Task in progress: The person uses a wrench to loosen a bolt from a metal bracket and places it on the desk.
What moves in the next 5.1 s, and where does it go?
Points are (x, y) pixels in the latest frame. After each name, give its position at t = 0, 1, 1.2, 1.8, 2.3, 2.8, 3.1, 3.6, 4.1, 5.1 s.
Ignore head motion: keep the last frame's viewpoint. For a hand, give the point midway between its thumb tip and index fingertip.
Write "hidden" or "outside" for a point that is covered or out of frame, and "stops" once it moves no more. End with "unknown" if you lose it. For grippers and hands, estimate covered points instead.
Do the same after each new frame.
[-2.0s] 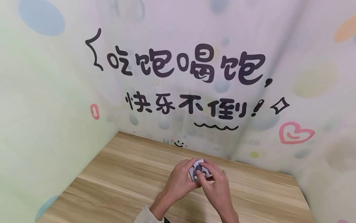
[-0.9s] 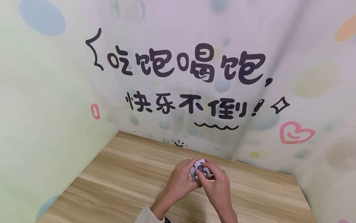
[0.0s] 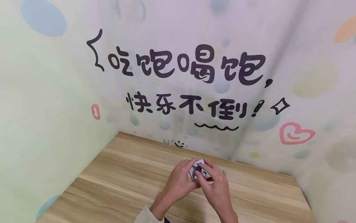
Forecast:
square metal bracket with holes: (199, 170) (198, 171) (198, 171) (198, 171) (197, 171) (197, 172) (197, 172) (193, 171) (188, 174) (184, 184)
black hex bolt: (199, 169) (199, 169) (200, 169) (200, 170) (199, 170) (201, 169) (203, 168) (202, 171) (204, 178) (201, 189)
left hand: (201, 171) (201, 171) (201, 171) (201, 172) (201, 171) (201, 172) (200, 172) (196, 172) (190, 174) (186, 185)
right hand: (196, 168) (197, 168) (197, 169) (198, 169) (198, 169) (199, 169) (202, 167) (201, 171) (203, 174) (199, 186)

